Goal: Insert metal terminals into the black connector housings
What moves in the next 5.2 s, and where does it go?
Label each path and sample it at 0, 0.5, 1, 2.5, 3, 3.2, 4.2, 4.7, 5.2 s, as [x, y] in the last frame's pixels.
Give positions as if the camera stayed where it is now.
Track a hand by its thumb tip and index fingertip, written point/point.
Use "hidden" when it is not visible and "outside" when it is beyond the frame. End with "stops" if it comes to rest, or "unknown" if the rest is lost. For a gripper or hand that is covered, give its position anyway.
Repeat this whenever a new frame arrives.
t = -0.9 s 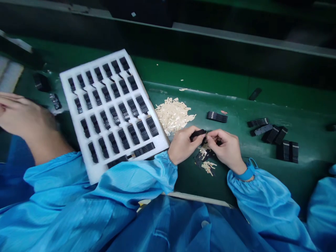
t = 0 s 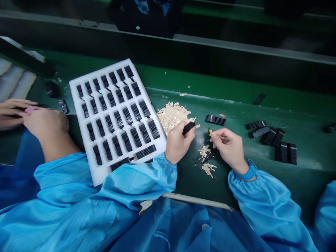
black connector housing: [189, 127] [184, 122] [191, 129] [191, 129] [189, 131] [202, 143] [205, 134] stops
small black and gold terminal strip: [210, 132] [208, 132] [206, 134] [203, 131] [201, 129] [209, 136] stops
left hand: [194, 130]/[190, 134] [190, 129]/[188, 123] [196, 131]/[198, 126] [203, 131]/[198, 133] [197, 130]/[195, 129] [202, 141]/[203, 139] [208, 140]/[207, 139] stops
right hand: [211, 136]/[211, 138] [210, 136]/[210, 139] [208, 138]/[208, 141] [213, 130]/[207, 127] [218, 127]/[213, 130] [212, 134]/[211, 146] [210, 136]/[212, 137] stops

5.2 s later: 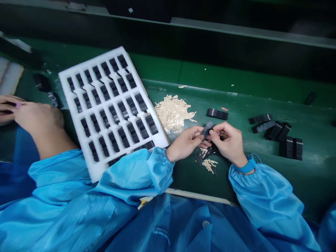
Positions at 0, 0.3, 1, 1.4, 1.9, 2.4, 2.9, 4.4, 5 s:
left hand: [209, 136]/[210, 134] [207, 136]/[209, 134] [207, 137]/[208, 134] [207, 137]/[209, 134] [204, 137]/[208, 133] [204, 137]/[207, 133] [206, 138]/[208, 133] [207, 134]/[209, 134] [210, 136]/[209, 141]

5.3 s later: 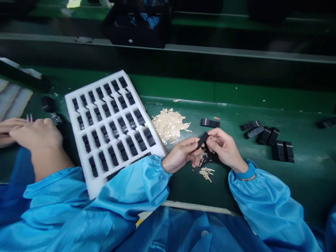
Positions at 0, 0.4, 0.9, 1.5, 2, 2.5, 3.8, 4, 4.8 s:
black connector housing: [203, 140] [203, 141] [204, 140] [205, 142] [207, 146] [206, 143] [233, 89] stops
black connector housing: hidden hidden hidden hidden hidden hidden [194, 131] [194, 131] [194, 141]
small black and gold terminal strip: hidden hidden hidden hidden hidden hidden hidden [201, 153] [204, 140]
left hand: [201, 144]/[203, 147] [202, 145]/[203, 148] [204, 145]/[204, 148] [204, 146]/[203, 150] [205, 149]/[206, 153] [205, 144]/[204, 150] [192, 135]/[194, 136] [192, 135]/[194, 135] [203, 143]/[199, 145]
right hand: [207, 140]/[208, 138] [212, 137]/[214, 138] [212, 136]/[213, 139] [205, 141]/[202, 140] [214, 134]/[205, 145] [207, 138]/[208, 139] [203, 157]/[203, 154] [204, 153]/[207, 153] [207, 140]/[208, 141]

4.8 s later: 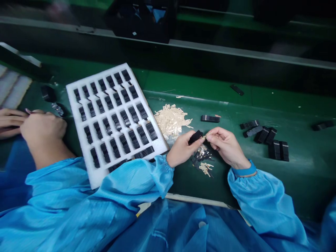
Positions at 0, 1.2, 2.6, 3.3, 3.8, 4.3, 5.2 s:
black connector housing: [195, 137] [186, 132] [195, 140] [192, 135] [198, 140] [187, 129] [195, 135]
small black and gold terminal strip: [205, 137] [198, 135] [202, 139] [204, 138] [205, 139] [196, 128] [212, 132]
left hand: [204, 140]/[200, 142] [196, 135]/[190, 132] [197, 142]/[199, 141] [202, 136]/[201, 136] [200, 143]/[202, 141] [192, 128]/[191, 131] [201, 142]/[198, 132]
right hand: [208, 136]/[209, 137] [197, 148]/[200, 141] [204, 140]/[202, 143] [208, 140]/[207, 144] [205, 141]/[203, 141] unknown

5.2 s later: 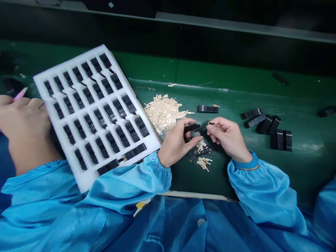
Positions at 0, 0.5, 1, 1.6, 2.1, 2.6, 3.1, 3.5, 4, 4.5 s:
black connector housing: [192, 128] [199, 128] [199, 127] [199, 127] [199, 127] [198, 127] [198, 126] [199, 129] stops
small black and gold terminal strip: [211, 124] [204, 127] [202, 129] [202, 128] [203, 128] [200, 130] [203, 127] stops
left hand: [199, 136]/[195, 125] [197, 134]/[199, 136] [199, 135]/[200, 135] [198, 135]/[200, 134] [197, 135]/[200, 133] [197, 134]/[200, 133] [198, 134]/[199, 133] [198, 137]/[200, 134] [198, 136]/[199, 134] [203, 138]/[202, 137]
right hand: [206, 127]/[208, 130] [202, 130]/[204, 131] [200, 131]/[203, 133] [201, 132]/[204, 133] [202, 132]/[204, 133] [202, 132]/[201, 129] [206, 130]/[205, 126] [205, 130]/[206, 131] [206, 130]/[206, 127] [205, 132]/[208, 133]

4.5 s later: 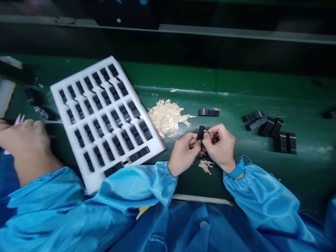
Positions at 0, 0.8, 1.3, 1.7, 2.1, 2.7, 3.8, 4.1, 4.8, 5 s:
black connector housing: [201, 133] [203, 132] [201, 130] [202, 132] [203, 134] [203, 134] [204, 133] [201, 132] [205, 139] [204, 138]
left hand: [204, 141]/[203, 140] [197, 138]/[202, 135] [200, 136]/[203, 139] [200, 136]/[204, 140] [202, 138]/[204, 144] [200, 136]/[201, 143] [202, 136]/[201, 143] [200, 134]/[200, 141] [203, 141]/[202, 147] [203, 141]/[201, 146]
right hand: [206, 135]/[209, 136] [206, 132]/[209, 133] [208, 129]/[210, 132] [207, 130]/[211, 133] [208, 136]/[209, 132] [212, 128]/[213, 129] [211, 127]/[213, 131] [214, 124]/[214, 125] [212, 130]/[203, 136] [203, 138]/[200, 134]

